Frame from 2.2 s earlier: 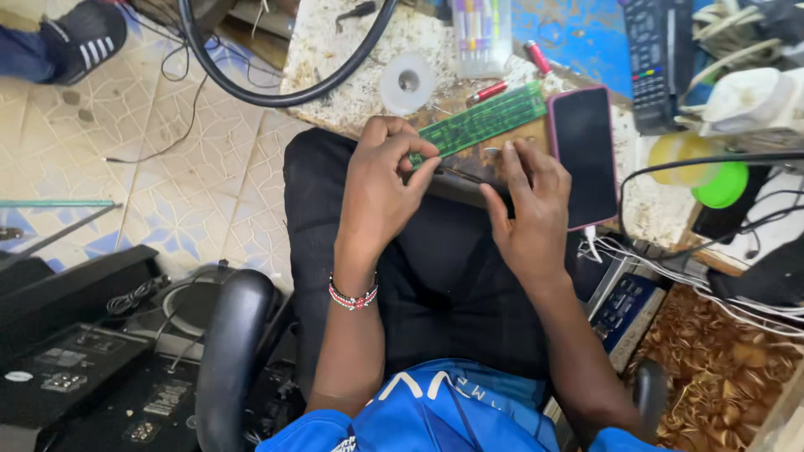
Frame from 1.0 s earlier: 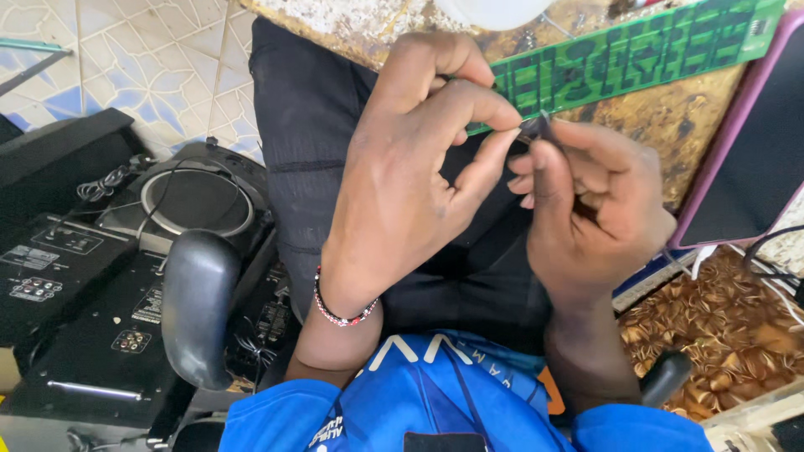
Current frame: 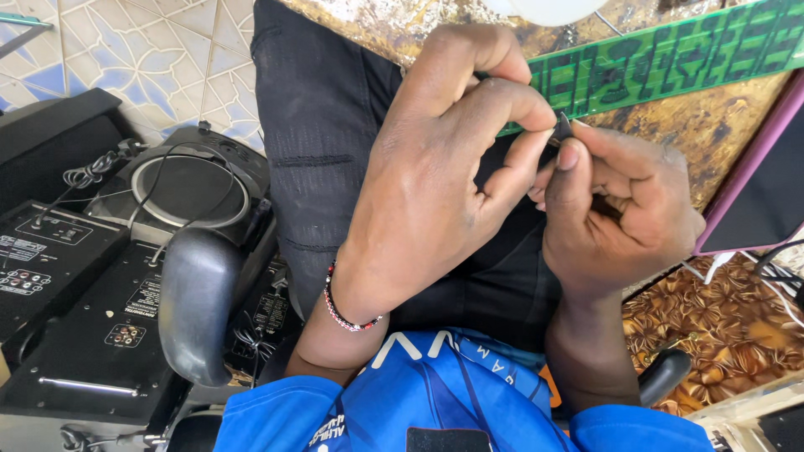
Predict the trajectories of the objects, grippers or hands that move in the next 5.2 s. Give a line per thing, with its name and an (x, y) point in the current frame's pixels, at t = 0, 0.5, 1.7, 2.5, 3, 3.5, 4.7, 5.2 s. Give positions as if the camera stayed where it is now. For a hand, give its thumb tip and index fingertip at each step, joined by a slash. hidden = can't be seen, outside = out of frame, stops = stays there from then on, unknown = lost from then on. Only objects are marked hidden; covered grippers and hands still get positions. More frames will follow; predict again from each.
small metal blade piece: (562, 127) (561, 128) hidden hidden hidden hidden (661, 156) (661, 156)
small coil of solder wire: hidden hidden (443, 126) (437, 92) (414, 112) (415, 142) (507, 266) (495, 266)
left hand: (544, 113)/(534, 132) (540, 111)/(534, 126) (534, 96)/(537, 78) (530, 94)/(527, 55) (510, 112)/(512, 92) (504, 131)/(505, 115) (612, 328)/(626, 305) (597, 331)/(609, 304)
right hand: (577, 136)/(585, 129) (577, 137)/(587, 129) (620, 45)/(664, 20) unknown

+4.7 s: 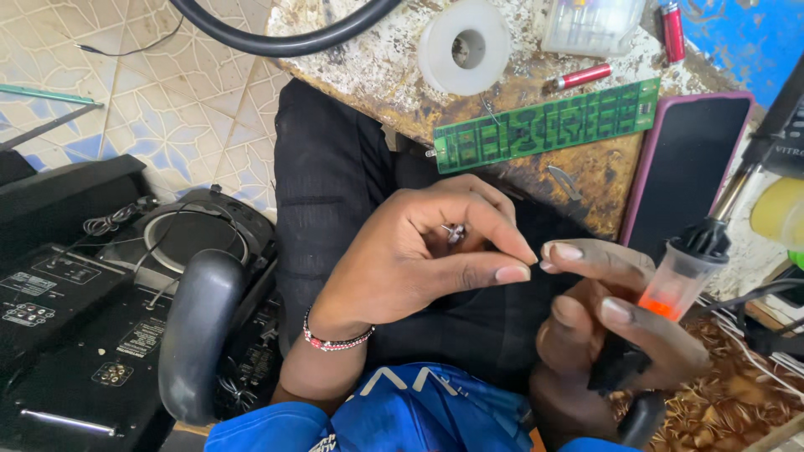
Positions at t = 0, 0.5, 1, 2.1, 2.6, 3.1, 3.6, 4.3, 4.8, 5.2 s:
soldering iron with clear and black handle: (688, 261) (668, 255) (658, 239) (634, 206) (712, 255) outside outside hidden hidden hidden
small coil of solder wire: (454, 234) (448, 241) (446, 238) (453, 271) (432, 255) (390, 154) (394, 154) (399, 150) (402, 142) (394, 150)
left hand: (523, 272)/(530, 254) (518, 281)/(525, 264) (529, 267)/(531, 255) (521, 292)/(510, 282) (502, 264)/(486, 261) (450, 141)/(449, 139) (451, 141)/(450, 136) (453, 136)/(452, 132) (458, 131)/(457, 125) (447, 140)/(446, 132)
right hand: (572, 302)/(625, 310) (535, 290)/(581, 311) (542, 278)/(551, 286) (535, 262)/(572, 245) (565, 288)/(634, 291) outside/(794, 245) outside unknown

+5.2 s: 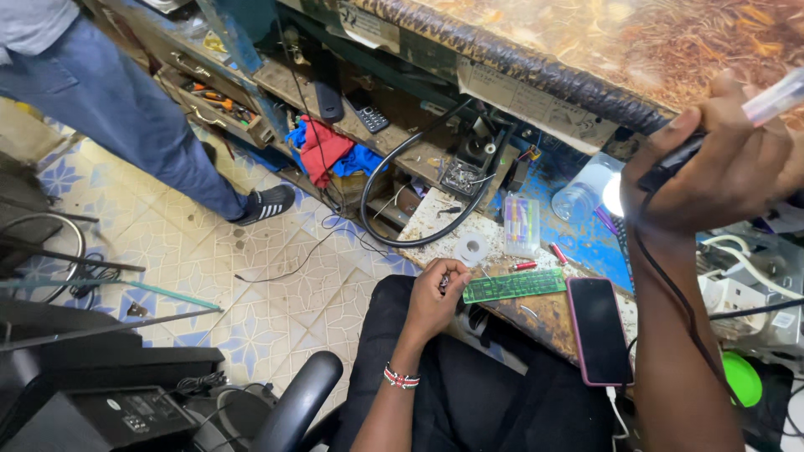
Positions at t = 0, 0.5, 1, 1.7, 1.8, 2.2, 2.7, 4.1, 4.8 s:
soldering iron with clear and black handle: (776, 98) (789, 102) (781, 100) (782, 101) (782, 101) (779, 101) (779, 104) (750, 102) (765, 98)
left hand: (467, 275)/(467, 279) (449, 265)/(451, 265) (389, 321)/(390, 324) (419, 310)/(423, 312) (420, 311)/(426, 312) (435, 313)/(443, 313) (434, 315)/(444, 313) (293, 230)/(307, 224) (367, 259)/(371, 263)
right hand: (696, 119)/(699, 109) (693, 129)/(696, 122) (691, 130)/(691, 120) (688, 133)/(688, 121) (690, 133)/(689, 122) (688, 133)/(688, 120) (687, 134)/(686, 124) (670, 125)/(678, 116) (677, 131)/(674, 120)

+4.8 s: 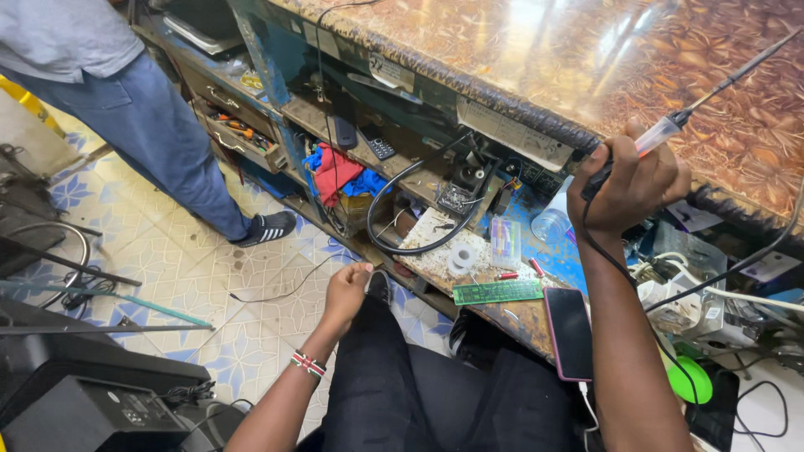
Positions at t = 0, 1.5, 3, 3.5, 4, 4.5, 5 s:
soldering iron with clear and black handle: (662, 131) (660, 134) (656, 135) (658, 158) (492, 322) (490, 320) (488, 316)
left hand: (369, 267)/(373, 271) (399, 283)/(397, 286) (383, 275)/(386, 281) (436, 316)/(435, 323) (446, 334)/(448, 332) (449, 338)/(451, 337) (445, 341)/(448, 338)
right hand: (610, 151)/(608, 145) (607, 153)/(608, 150) (603, 153)/(605, 147) (602, 183)/(611, 169) (453, 340)/(464, 345) stops

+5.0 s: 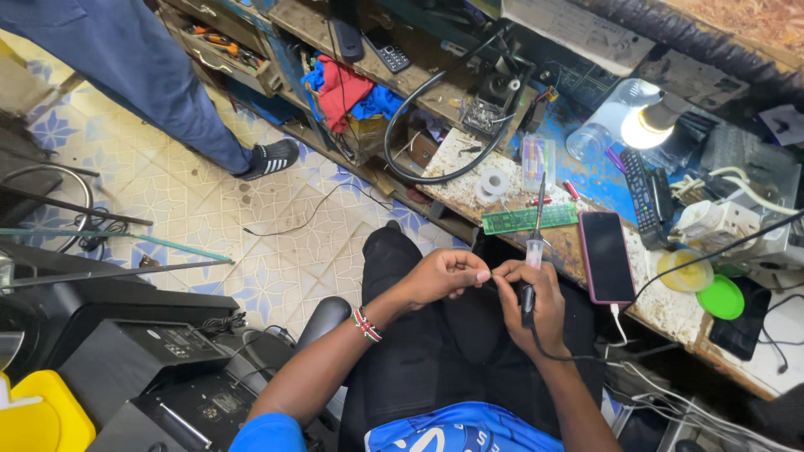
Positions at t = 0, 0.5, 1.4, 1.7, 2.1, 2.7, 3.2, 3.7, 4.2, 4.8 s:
soldering iron with clear and black handle: (534, 251) (522, 224) (578, 258) (566, 259) (582, 267) (565, 254) (569, 257) (574, 262) (609, 296) (583, 275)
left hand: (484, 277)/(485, 273) (473, 254)/(469, 258) (481, 199)/(483, 204) (486, 205)/(482, 209) (478, 161)/(476, 162) (491, 179)/(488, 183) (492, 185)/(491, 184) (493, 187)/(491, 183) (502, 217)/(496, 214) (486, 213)/(484, 212)
right hand: (496, 276)/(509, 279) (494, 255)/(501, 254) (569, 290)/(583, 258) (560, 287)/(573, 260) (574, 289)/(586, 267) (558, 277)/(565, 255) (563, 275)/(571, 257) (566, 278)/(576, 260) (602, 293)/(621, 294) (582, 266)/(584, 267)

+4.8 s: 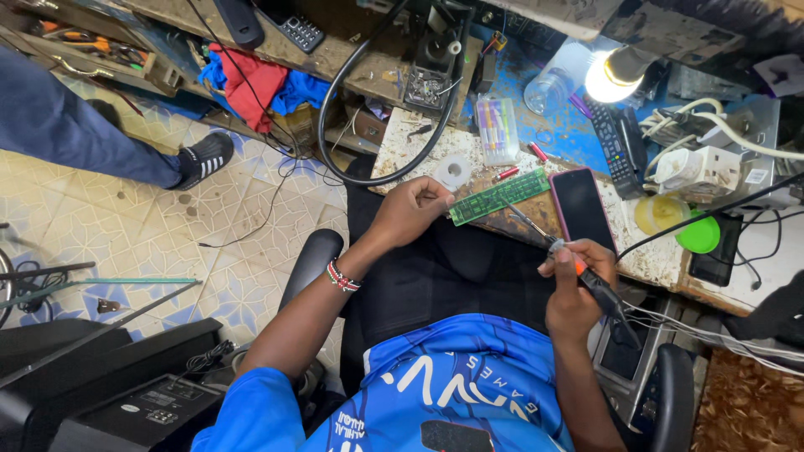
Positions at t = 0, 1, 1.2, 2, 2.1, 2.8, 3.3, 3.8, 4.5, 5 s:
soldering iron with clear and black handle: (565, 257) (481, 184) (475, 184) (496, 206) (515, 218) (562, 263) (546, 258) (524, 257) stops
small coil of solder wire: hidden (430, 190) (430, 188) (428, 189) (430, 188) (425, 198) (421, 198) (450, 235) (456, 244) (452, 242)
left hand: (448, 201)/(446, 198) (449, 189)/(444, 183) (449, 189)/(444, 183) (447, 189)/(445, 182) (453, 193)/(449, 184) (454, 210)/(450, 203) (450, 205)/(447, 198) (482, 251)/(478, 252) (487, 265)/(481, 267) (485, 263)/(479, 265)
right hand: (563, 249)/(565, 246) (460, 200)/(458, 192) (457, 201)/(453, 194) (469, 217)/(476, 199) (489, 237)/(502, 209) (576, 265)/(569, 252) (561, 258)/(550, 246) (481, 271)/(501, 265) (491, 270)/(502, 265) (490, 271)/(501, 262)

